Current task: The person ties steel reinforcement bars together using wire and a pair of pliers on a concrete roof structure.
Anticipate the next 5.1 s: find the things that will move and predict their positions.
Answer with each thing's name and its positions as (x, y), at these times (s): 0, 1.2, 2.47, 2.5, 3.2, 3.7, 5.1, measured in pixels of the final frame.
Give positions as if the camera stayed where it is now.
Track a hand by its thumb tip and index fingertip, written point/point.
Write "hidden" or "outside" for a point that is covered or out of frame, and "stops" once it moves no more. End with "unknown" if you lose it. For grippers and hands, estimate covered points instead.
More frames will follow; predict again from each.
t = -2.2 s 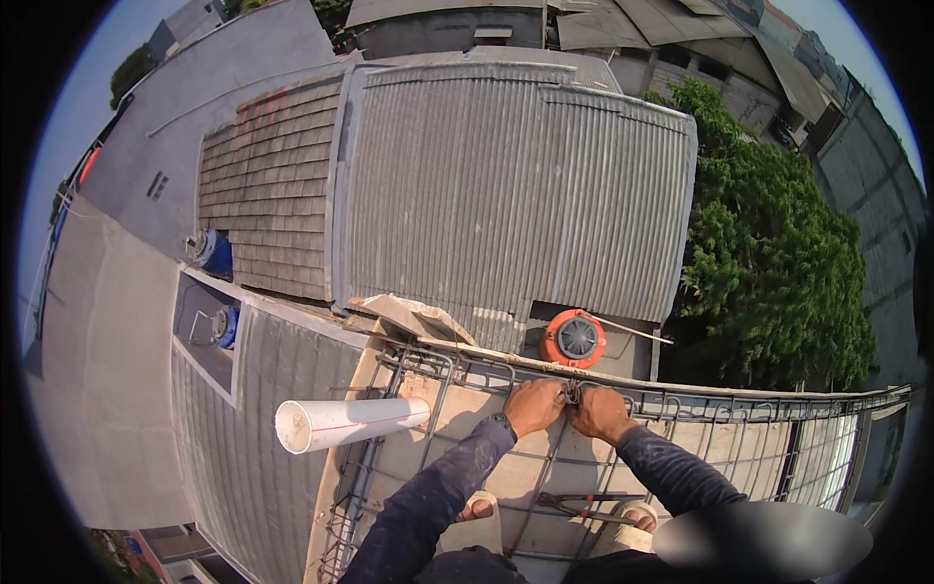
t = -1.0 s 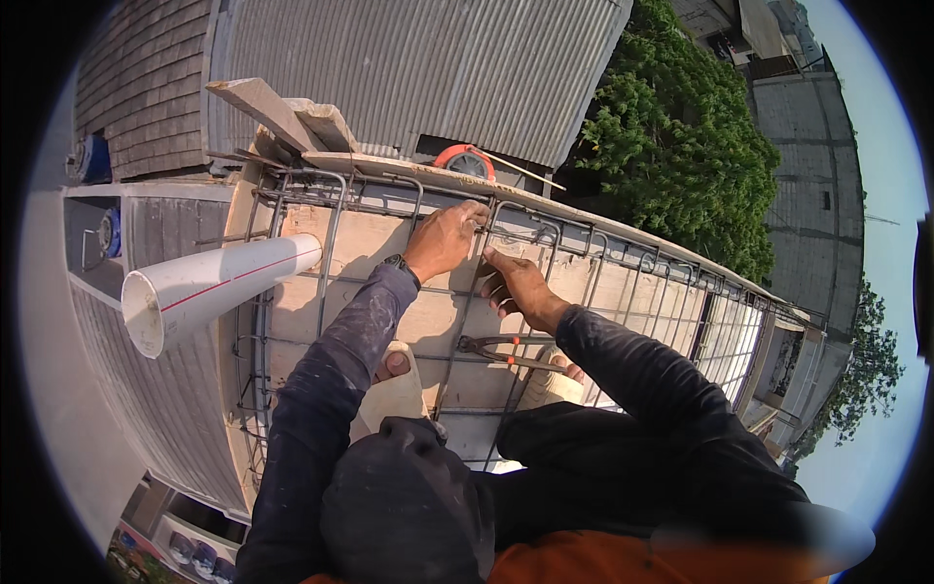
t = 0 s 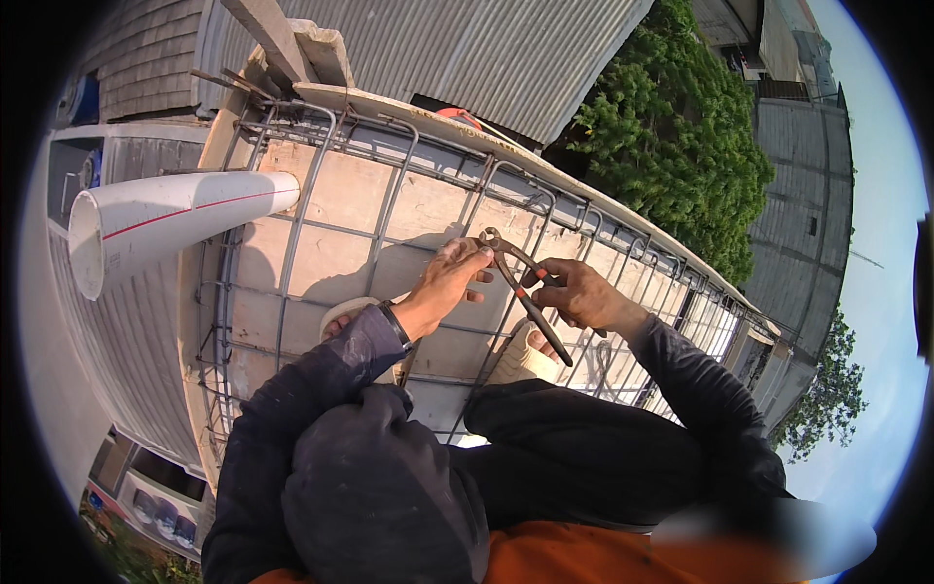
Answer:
steel tying pliers with orange-banded handles: (527, 280) (533, 207) (551, 255) (548, 257) (546, 257) (547, 251) (563, 242)
small coil of thin tie wire: (460, 254) (510, 233) hidden hidden hidden hidden hidden
left hand: (488, 249)/(488, 252) (502, 209)/(514, 233) (551, 236)/(573, 212) (550, 240)/(573, 216) (546, 253)/(556, 237) (541, 249)/(562, 222) (543, 243)/(572, 216)
right hand: (540, 299)/(530, 290) (570, 236)/(548, 206) (577, 247)/(563, 260) (579, 244)/(556, 266) (547, 288)/(578, 251) (559, 264)/(569, 270) (565, 253)/(588, 230)

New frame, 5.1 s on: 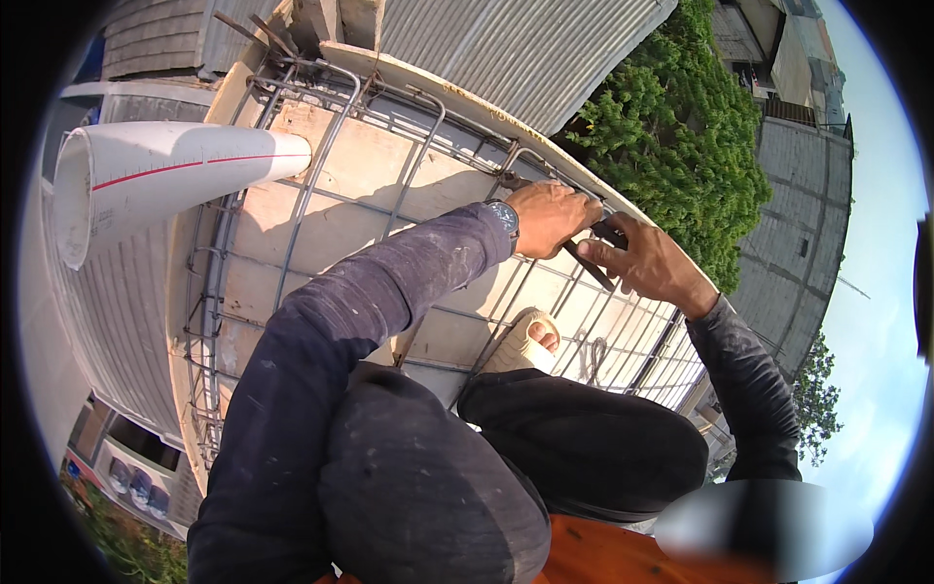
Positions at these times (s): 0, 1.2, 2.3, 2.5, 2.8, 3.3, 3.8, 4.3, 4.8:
steel tying pliers with orange-banded handles: (578, 237) (551, 226) (548, 314) stops
small coil of thin tie wire: hidden (477, 228) (531, 248) (536, 250) (548, 244) (535, 225) (524, 238) (532, 230) (522, 222)
left hand: (555, 235)/(587, 211) (497, 209)/(497, 194) (542, 228)/(538, 229) (531, 218)/(529, 219) (543, 223)/(538, 223) (531, 211)/(521, 201) (533, 220)/(527, 209) (536, 206)/(533, 209) (538, 200)/(536, 198)
right hand: (584, 248)/(603, 227) (563, 265)/(572, 283) (534, 282)/(527, 292) (563, 270)/(549, 264) (565, 260)/(562, 253) (587, 220)/(588, 214) (576, 209)/(574, 205) (559, 231)/(557, 223) (555, 215)/(542, 216)

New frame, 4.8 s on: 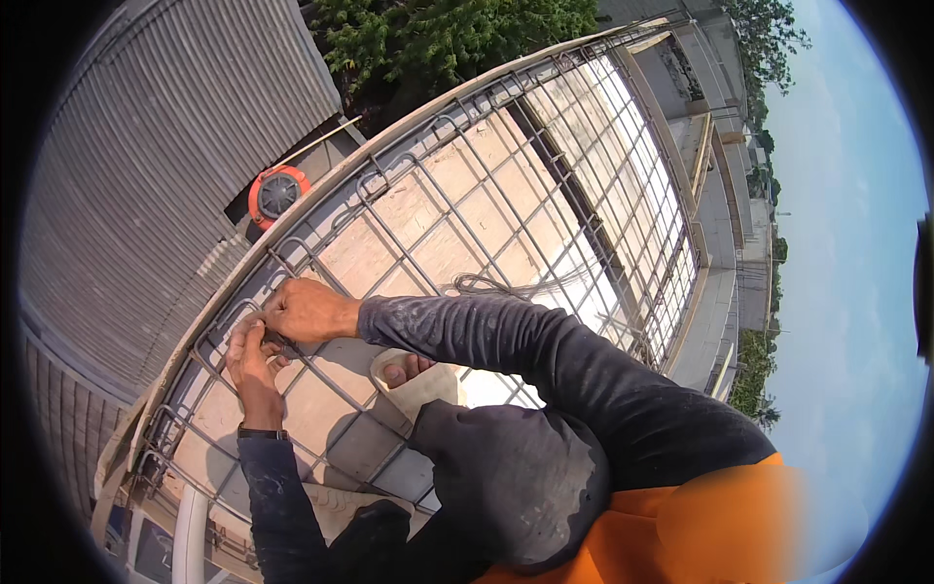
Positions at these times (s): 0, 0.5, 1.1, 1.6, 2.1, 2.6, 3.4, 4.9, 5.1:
steel tying pliers with orange-banded handles: (413, 316) (413, 316) (413, 316) (413, 316) (413, 316) (413, 316) (416, 303) (301, 244) (295, 249)
small coil of thin tie wire: (273, 352) (271, 349) (270, 357) (277, 350) (268, 326) (262, 282) (269, 326) (274, 319) (277, 317)
left hand: (258, 323)/(263, 314) (259, 324)/(252, 310) (263, 330)/(258, 315) (268, 330)/(265, 311) (259, 310)/(264, 316) (214, 314)/(227, 311) (272, 328)/(274, 313) (271, 325)/(264, 308) (273, 323)/(269, 305)
right hand: (273, 320)/(279, 319) (252, 320)/(268, 308) (264, 306)/(273, 292) (263, 311)/(275, 289) (278, 304)/(278, 295) (277, 300)/(291, 291) (424, 331)/(433, 297) (330, 225)/(272, 232) (326, 233)/(268, 237)

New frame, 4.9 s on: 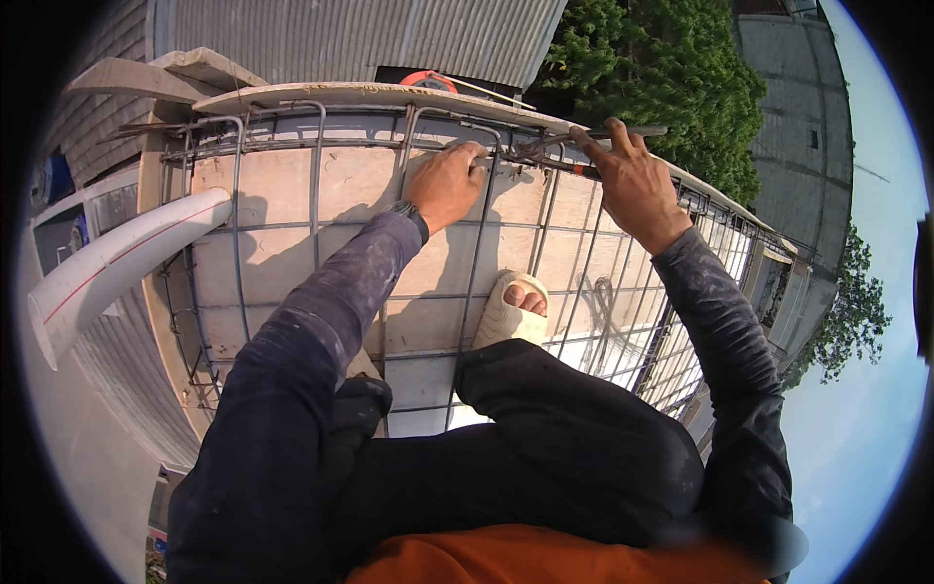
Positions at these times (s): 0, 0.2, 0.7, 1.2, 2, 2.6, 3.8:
steel tying pliers with orange-banded handles: (572, 153) (560, 150) (560, 165) (579, 205) (595, 186) (571, 176) (559, 162)
small coil of thin tie wire: (480, 168) (484, 169) (500, 172) hidden hidden hidden hidden
left hand: (477, 168)/(478, 153) (481, 170)/(483, 156) (493, 186)/(495, 159) (558, 195)/(582, 151) (571, 187)/(587, 163) (539, 169)/(547, 147) (499, 157)/(521, 140)
right hand: (616, 168)/(579, 127) (605, 168)/(569, 125) (592, 177)/(578, 147) (569, 201)/(576, 212) (587, 210)/(604, 198) (596, 183)/(599, 211) (584, 176)/(590, 173)

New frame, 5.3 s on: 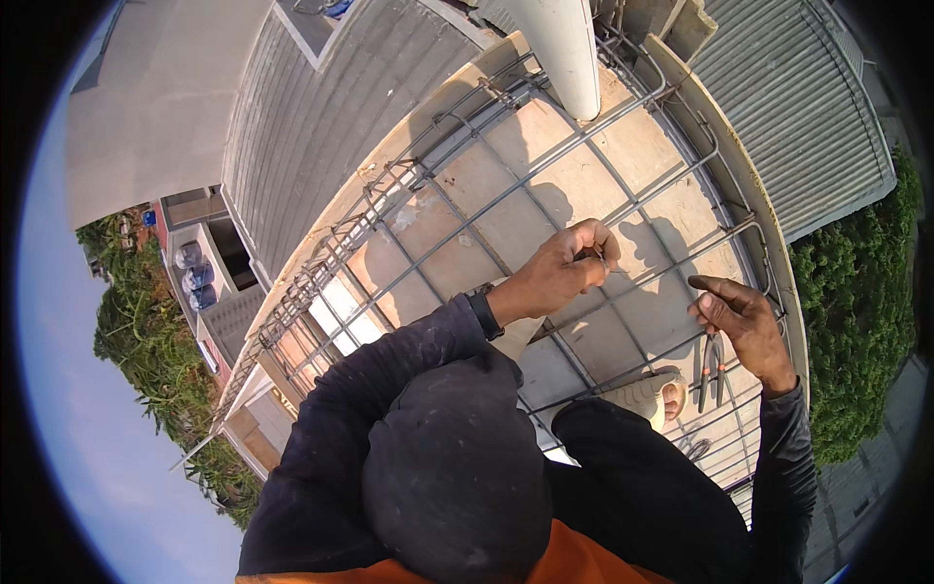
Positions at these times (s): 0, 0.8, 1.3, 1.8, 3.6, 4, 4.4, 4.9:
small coil of thin tie wire: (597, 257) (577, 244) (572, 259) (575, 241) (636, 278) (675, 222) (673, 243) (670, 270)
left hand: (596, 274)/(606, 267) (576, 239)/(581, 230) (578, 260)/(577, 247) (579, 276)/(581, 252) (570, 327)/(564, 316) (609, 201)/(615, 189) (616, 210)/(620, 193) (620, 206)/(621, 196)
right hand: (701, 297)/(691, 288) (606, 214)/(592, 221) (588, 223)/(573, 226) (590, 217)/(595, 218) (639, 277)/(640, 272) (674, 223)/(677, 222) (651, 224)/(645, 217) (653, 219)/(649, 218)

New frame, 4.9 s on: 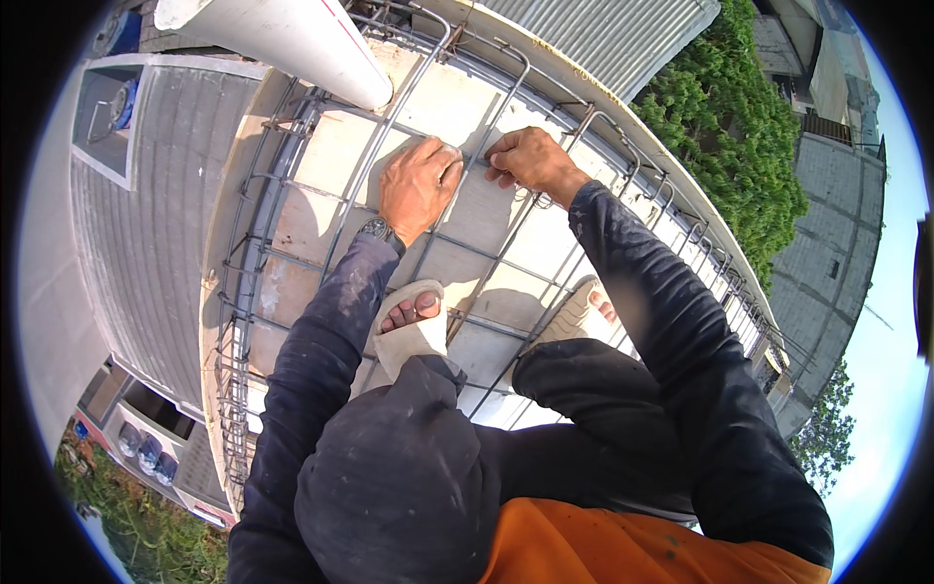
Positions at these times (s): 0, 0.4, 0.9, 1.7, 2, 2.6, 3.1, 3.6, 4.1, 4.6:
steel tying pliers with orange-banded handles: (622, 256) (622, 256) (622, 256) (622, 256) (622, 256) (622, 256) (622, 256) (615, 248) (601, 193) (543, 196)
small coil of thin tie wire: (537, 197) (529, 210) (532, 209) (511, 163) (515, 164) (526, 165) (536, 167) (499, 195) (521, 195) (528, 190)
left hand: (457, 166)/(453, 156) (467, 159)/(463, 152) (483, 163)/(484, 155) (476, 149)/(475, 145) (492, 126)/(500, 126) (467, 123)/(468, 118) (477, 169)/(481, 155) (460, 165)/(468, 152) (494, 209)/(500, 200) (523, 198)/(532, 204)
right hand: (496, 159)/(491, 160) (493, 161)/(484, 161) (497, 148)/(491, 155) (498, 142)/(504, 150) (506, 139)/(513, 137) (508, 140)/(507, 154) (567, 268)/(575, 252) (611, 270)/(626, 242) (594, 211)/(587, 182) (548, 194)/(556, 197)

